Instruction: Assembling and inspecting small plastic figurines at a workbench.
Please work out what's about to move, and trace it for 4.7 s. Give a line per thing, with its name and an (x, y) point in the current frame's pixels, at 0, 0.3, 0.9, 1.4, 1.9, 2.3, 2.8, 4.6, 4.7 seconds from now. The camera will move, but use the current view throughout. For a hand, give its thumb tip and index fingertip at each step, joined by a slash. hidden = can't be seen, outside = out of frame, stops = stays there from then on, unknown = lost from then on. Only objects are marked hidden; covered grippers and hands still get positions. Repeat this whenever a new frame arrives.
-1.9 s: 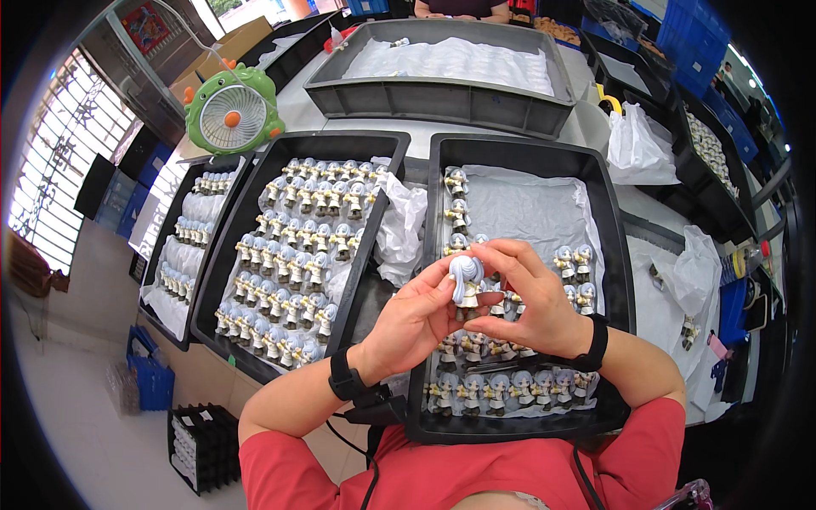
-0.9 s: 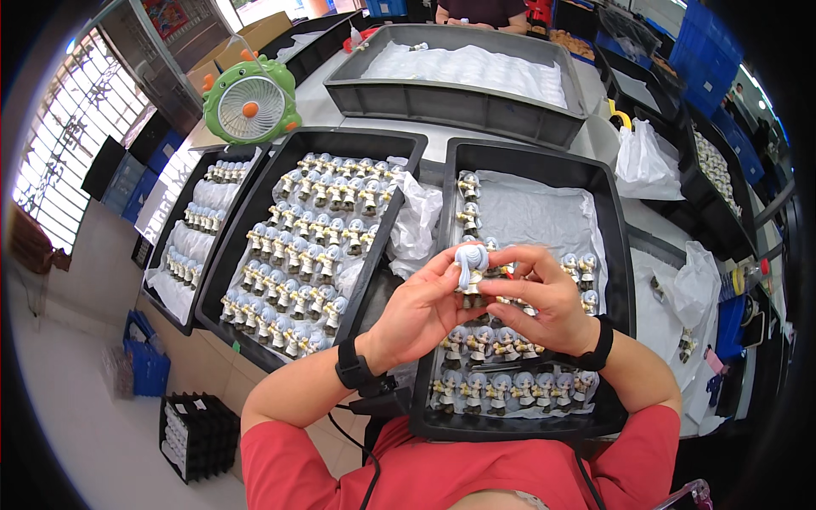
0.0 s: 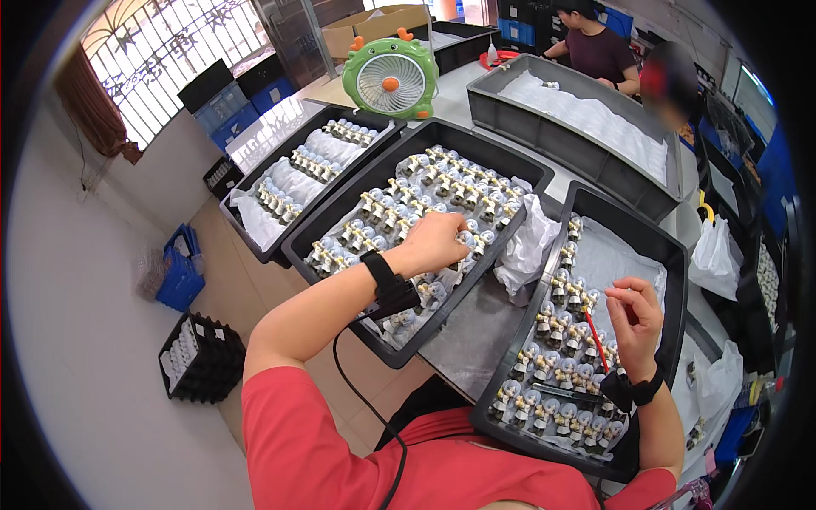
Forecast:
blue-haired plastic figurine: (465, 242) (472, 257) (460, 261) stops
small gray metal blade: hidden hidden hidden (567, 285) (553, 268) hidden hidden (628, 295) (628, 295)
left hand: (465, 250)/(459, 231) (466, 263)/(468, 246) (407, 248)/(413, 223) (430, 287)/(435, 254) (458, 430)/(498, 397) (490, 446)/(531, 417) (577, 339)/(586, 328) (562, 285)/(576, 285) (562, 285)/(576, 286)
right hand: (613, 300)/(612, 293) (610, 297)/(609, 290) (608, 296)/(605, 292) (594, 297)/(593, 293) (568, 283)/(564, 277) (596, 288)/(599, 281) (592, 293)/(599, 284) (561, 342)/(577, 277) (561, 343)/(576, 278)

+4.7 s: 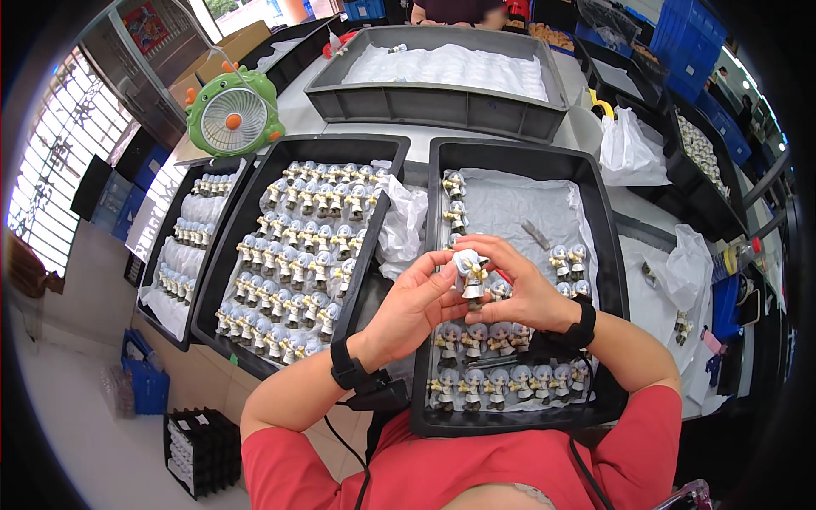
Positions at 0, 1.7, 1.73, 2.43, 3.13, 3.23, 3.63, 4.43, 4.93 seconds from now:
blue-haired plastic figurine: (471, 278) (476, 281) (475, 280) (458, 271) (282, 283) (280, 279) (350, 402) (250, 236) (182, 248)
white tissue paper sheet: (402, 227) (402, 227) (402, 227) (402, 227) (411, 230) (393, 200) (451, 241) (388, 269) (260, 272)
left hand: (446, 263)/(466, 254) (443, 260)/(478, 253) (443, 260)/(476, 253) (445, 261)/(446, 254) (284, 219)/(318, 226) (289, 223)/(314, 228) (388, 271)/(420, 262) (264, 129)/(300, 149) (195, 220)/(194, 219)
right hand: (475, 319)/(462, 247) (465, 325)/(477, 241) (465, 323)/(478, 245) (481, 289)/(483, 266) (425, 191)/(429, 177) (416, 157)/(416, 161) (521, 81)/(492, 68) (415, 173)/(403, 87) (432, 166)/(399, 158)

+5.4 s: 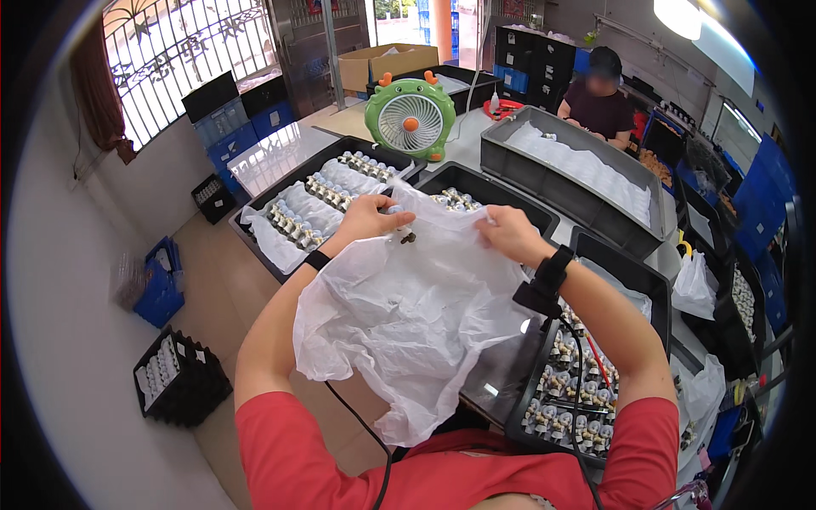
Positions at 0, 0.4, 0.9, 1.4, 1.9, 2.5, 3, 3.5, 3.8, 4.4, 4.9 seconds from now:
blue-haired plastic figurine: (400, 228) (339, 239) (467, 221) (380, 157) (437, 194) (441, 196) (453, 186) (455, 177) (453, 180) (453, 187) (451, 189)
white tissue paper sheet: (408, 306) (454, 324) (469, 313) (404, 280) (453, 288) (455, 285) (458, 288) (460, 283) (459, 283) (459, 287) (457, 290)
left hand: (409, 214)/(393, 214) (343, 229)/(345, 228) (476, 204)/(469, 215) (393, 155)/(368, 154) (446, 198)/(427, 190) (448, 196)/(430, 190) (461, 190)/(450, 178) (466, 169)/(454, 170) (460, 173)/(444, 173) (456, 192)/(453, 178) (447, 200)/(448, 186)
right hand: (475, 231)/(480, 227) (509, 196)/(512, 202) (486, 175)/(496, 182) (488, 226)/(489, 227) (515, 238)/(515, 235) (531, 232)/(529, 231) (533, 240)/(529, 238) (542, 227)/(540, 223) (543, 230)/(540, 226) stops

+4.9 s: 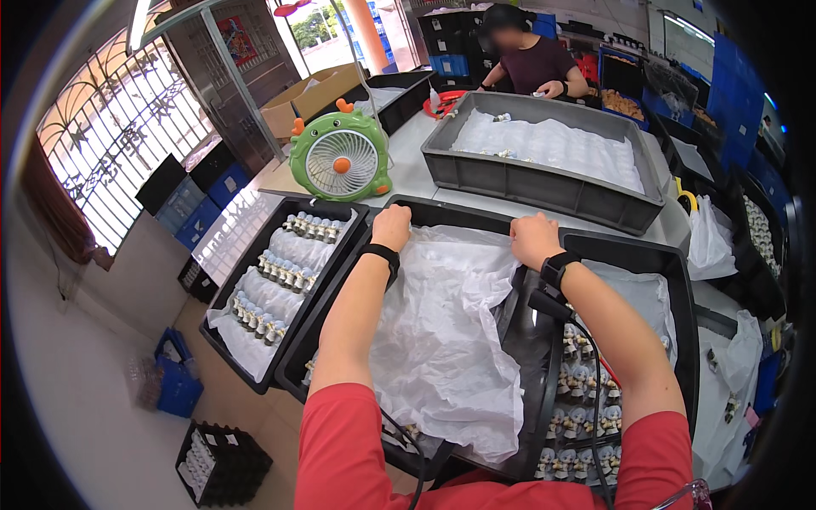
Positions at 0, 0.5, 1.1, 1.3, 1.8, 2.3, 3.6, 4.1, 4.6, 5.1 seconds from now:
blue-haired plastic figurine: (405, 224) (402, 228) (402, 228) (402, 228) (402, 228) (402, 228) (403, 216) (407, 223) (396, 206) (391, 205)
white tissue paper sheet: (442, 334) (427, 337) (413, 344) (405, 340) (410, 337) (409, 338) (418, 331) (420, 339) (423, 345) (425, 346)
left hand: (405, 235)/(402, 219) (398, 261)/(393, 236) (307, 356)/(328, 345) (296, 349)/(311, 342) (351, 402)/(362, 356) (380, 334)/(360, 300) (397, 219)/(395, 214) (399, 222)/(399, 219) (395, 210)/(388, 208) (390, 210)/(384, 206)
right hand: (521, 241)/(517, 239) (515, 241)/(511, 237) (519, 236)/(512, 234) (518, 235)/(514, 235) (501, 262)/(502, 258) (504, 257)/(492, 252) (482, 278)/(485, 271) (475, 251)/(480, 251) (432, 237)/(424, 227) (426, 234)/(425, 226)

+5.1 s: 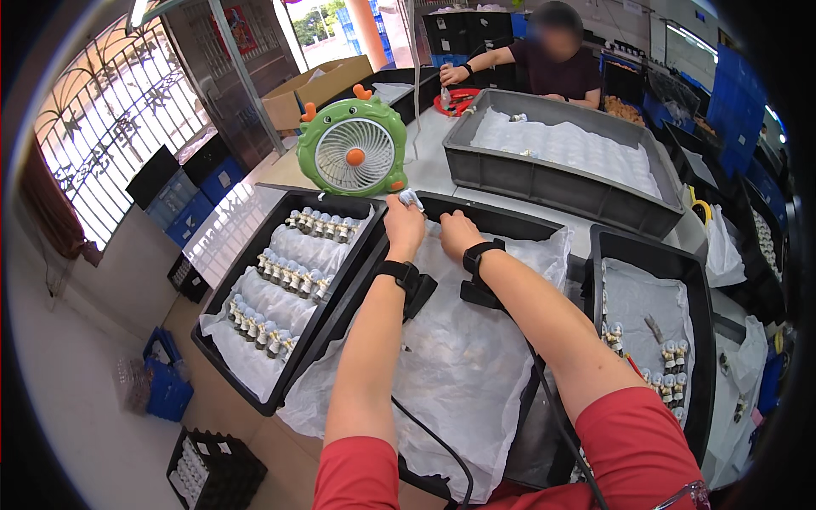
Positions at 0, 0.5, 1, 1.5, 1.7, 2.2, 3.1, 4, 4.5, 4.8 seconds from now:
blue-haired plastic figurine: (411, 200) (412, 202) (428, 215) (434, 227) (431, 224) (432, 227) (446, 231) stops
white tissue paper sheet: (446, 354) (448, 355) (448, 355) (444, 349) (446, 348) (459, 339) stops
blue-haired plastic figurine: hidden hidden hidden hidden hidden hidden (612, 306) (614, 362) (608, 369) (606, 369)
left hand: (408, 206)/(401, 201) (411, 204)/(403, 202) (422, 216)/(419, 213) (421, 224)/(420, 224) (420, 222)/(418, 222) (431, 232)/(419, 221) (630, 381)/(618, 342) (609, 356)/(608, 344) (605, 358)/(605, 344) (602, 357)/(601, 343)
right hand: (446, 233)/(444, 225) (439, 224)/(433, 221) (449, 218)/(442, 217) (461, 243)/(458, 241) (470, 243)/(467, 239) (493, 256)/(484, 242) (611, 329)/(612, 293) (613, 384)/(612, 340) (600, 399)/(611, 336) (601, 398)/(612, 340)

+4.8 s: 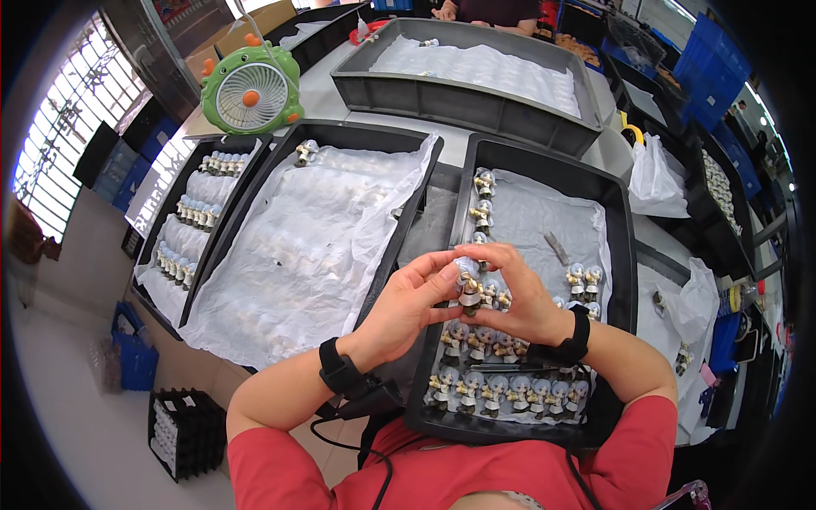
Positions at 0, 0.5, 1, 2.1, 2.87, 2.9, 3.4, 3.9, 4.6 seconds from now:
blue-haired plastic figurine: (468, 284) (469, 284) (466, 279) (468, 283) (398, 178) (381, 151) (322, 151) (323, 154) (329, 164)
blue-haired plastic figurine: (479, 238) (479, 238) (479, 238) (479, 238) (479, 238) (479, 238) (479, 238) (479, 238) (493, 249)
left hand: (454, 269)/(466, 256) (448, 257)/(459, 267) (471, 281)/(453, 248) (443, 263)/(474, 256) (391, 154)/(401, 152) (380, 131)/(387, 129) (326, 150)/(320, 141) (322, 158)/(319, 148) (502, 269)/(509, 232)
right hand: (473, 318)/(467, 250) (470, 325)/(462, 253) (471, 313)/(466, 250) (468, 324)/(471, 250) (496, 292)/(497, 262) (500, 283)/(500, 256) (528, 230)/(527, 220) (533, 218)/(531, 211) (486, 261)/(472, 207)

